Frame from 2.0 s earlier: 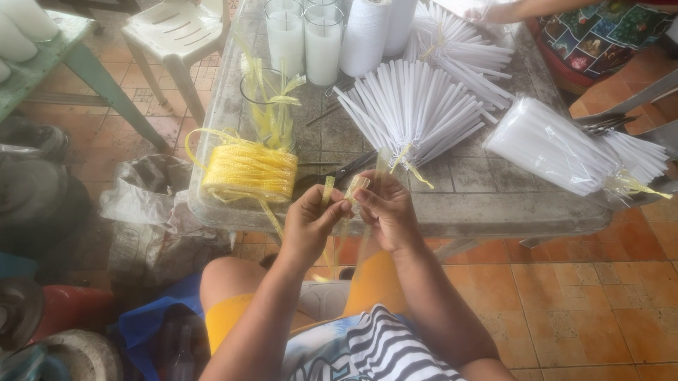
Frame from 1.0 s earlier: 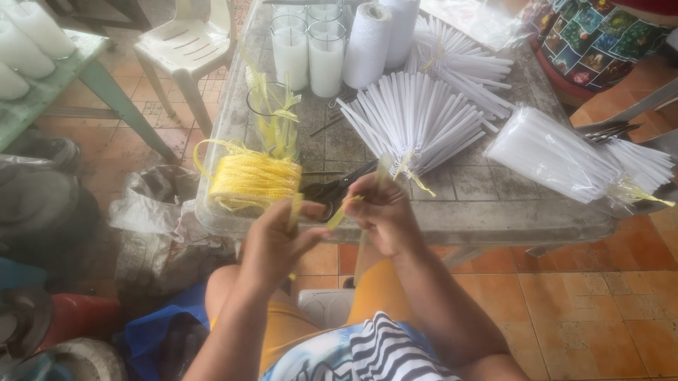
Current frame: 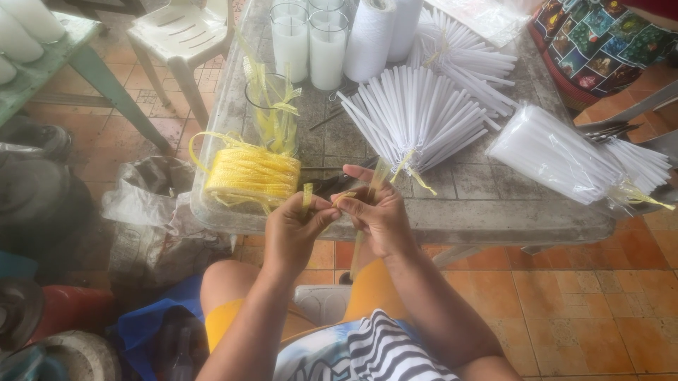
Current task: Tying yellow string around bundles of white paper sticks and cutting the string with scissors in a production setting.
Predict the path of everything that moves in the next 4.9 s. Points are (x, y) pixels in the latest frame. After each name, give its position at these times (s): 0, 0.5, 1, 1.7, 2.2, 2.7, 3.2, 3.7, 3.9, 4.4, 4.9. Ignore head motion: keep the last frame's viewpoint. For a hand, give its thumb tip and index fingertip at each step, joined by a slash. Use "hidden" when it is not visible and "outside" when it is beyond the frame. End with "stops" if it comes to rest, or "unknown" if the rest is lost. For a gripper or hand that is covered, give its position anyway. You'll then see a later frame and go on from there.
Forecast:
bunch of cut yellow string strips: (347, 203) (347, 204) (348, 209) (474, 185) (352, 212) (339, 207) (331, 208) (345, 213) (368, 215) (368, 208) (383, 217)
left hand: (342, 212)/(332, 208) (340, 211)/(331, 206) (349, 220)/(338, 209) (96, 268)/(105, 272) (348, 221)/(341, 221) (343, 207)/(333, 205) (337, 201)/(333, 193) (317, 200)/(325, 183) (317, 205)/(335, 191) (343, 215)/(338, 208) (343, 227)/(344, 213)
right hand: (338, 203)/(345, 170) (340, 201)/(343, 187) (341, 214)/(346, 195) (510, 157)/(517, 184) (350, 205)/(352, 201) (364, 192)/(331, 206) (340, 213)/(316, 203) (351, 195)/(332, 202) (370, 185)/(357, 188) (366, 188)/(353, 197) (367, 193)/(372, 175)

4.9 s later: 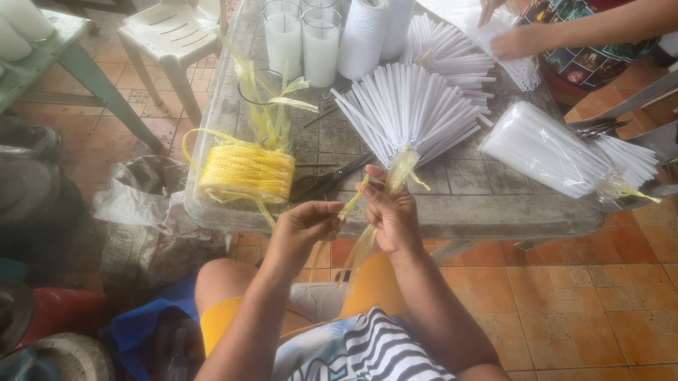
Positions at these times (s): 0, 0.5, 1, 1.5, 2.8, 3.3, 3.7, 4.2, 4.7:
bunch of cut yellow string strips: (378, 212) (377, 212) (366, 210) (365, 210) (362, 216) (362, 212) (363, 215) (364, 215) (361, 206)
left hand: (339, 222)/(340, 208) (339, 224)/(339, 214) (354, 222)/(346, 207) (342, 211)/(338, 209) (340, 213)/(337, 214) (331, 207)/(327, 207) (337, 220)/(338, 214) (340, 213)/(338, 213) (332, 217)/(332, 206)
right hand: (363, 188)/(367, 170) (361, 192)/(369, 175) (341, 207)/(353, 190) (344, 209)/(350, 197) (339, 207)/(347, 192) (361, 200)/(348, 194) (347, 200)/(349, 196) (337, 206)/(343, 189) (340, 203)/(343, 185)

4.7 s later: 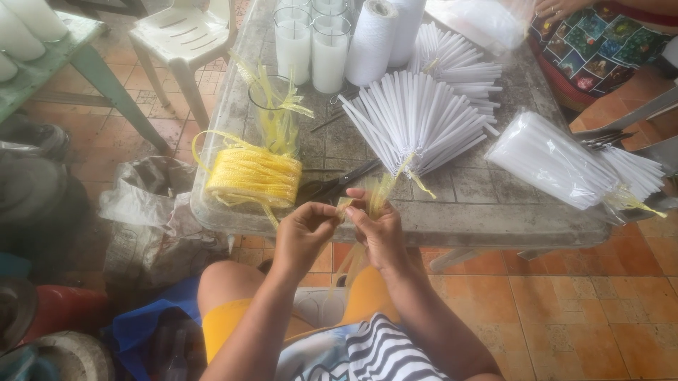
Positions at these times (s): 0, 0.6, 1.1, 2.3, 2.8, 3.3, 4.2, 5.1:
bunch of cut yellow string strips: (367, 214) (358, 223) (361, 219) (356, 220) (352, 224) (353, 221) (459, 204) (339, 204)
left hand: (338, 223)/(337, 212) (344, 228)/(334, 208) (341, 226)/(339, 210) (333, 214)/(329, 211) (333, 217)/(323, 193) (335, 219)/(325, 201) (75, 225)/(73, 213) (335, 190)/(334, 192)
right hand: (346, 210)/(349, 192) (330, 221)/(341, 200) (343, 210)/(346, 202) (331, 222)/(338, 191) (324, 227)/(337, 189) (336, 214)/(336, 214) (485, 158)/(480, 165) (330, 208)/(322, 197)

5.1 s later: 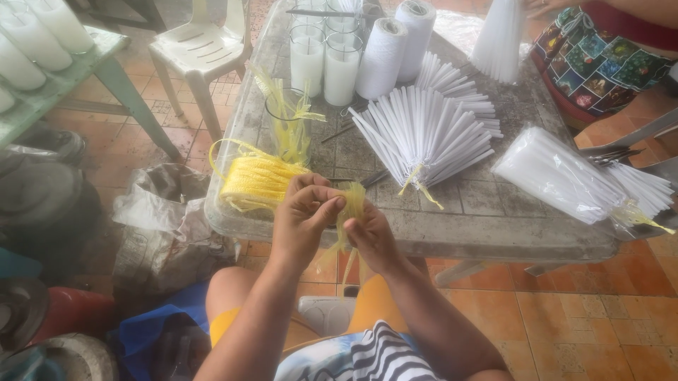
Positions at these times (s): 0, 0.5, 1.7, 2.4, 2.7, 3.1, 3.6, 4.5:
bunch of cut yellow string strips: (347, 212) (352, 211) (188, 166) (163, 136) (199, 154) (212, 163) (204, 136) (228, 147)
left hand: (344, 198)/(343, 200) (383, 243)/(375, 196) (174, 185)/(184, 177) (181, 139)/(183, 135) (190, 155)/(201, 151) (264, 164)/(232, 97) (220, 133)/(220, 124) (239, 152)/(240, 152)
right hand: (339, 215)/(331, 204) (349, 206)/(333, 202) (320, 165)/(314, 134) (202, 146)/(190, 116) (240, 159)/(239, 172) (274, 159)/(259, 159) (240, 129)/(246, 143) (264, 84)/(258, 26)

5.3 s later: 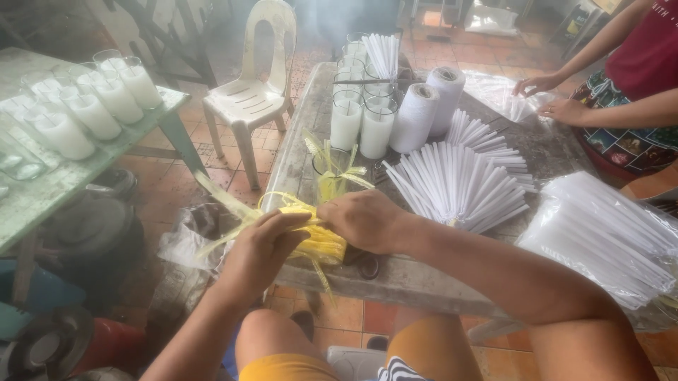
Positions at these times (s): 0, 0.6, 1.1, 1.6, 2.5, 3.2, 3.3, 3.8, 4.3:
bunch of cut yellow string strips: (265, 218) (204, 158) (277, 137) (321, 130) (337, 159) (341, 155) stops
left hand: (302, 237)/(311, 215) (224, 157)/(229, 156) (299, 140)/(303, 141) (346, 155)/(336, 164) (304, 158)/(318, 157) (260, 228)/(263, 209) (261, 227)/(259, 207) (336, 201)/(296, 163) (346, 189)/(314, 175)
right hand: (325, 221)/(335, 222) (289, 136)/(313, 124) (328, 157)/(325, 151) (321, 133)/(331, 136) (334, 153)/(332, 150) (337, 147)/(346, 117) (349, 124)/(374, 95) (441, 243)/(460, 219) (438, 254)/(441, 242)

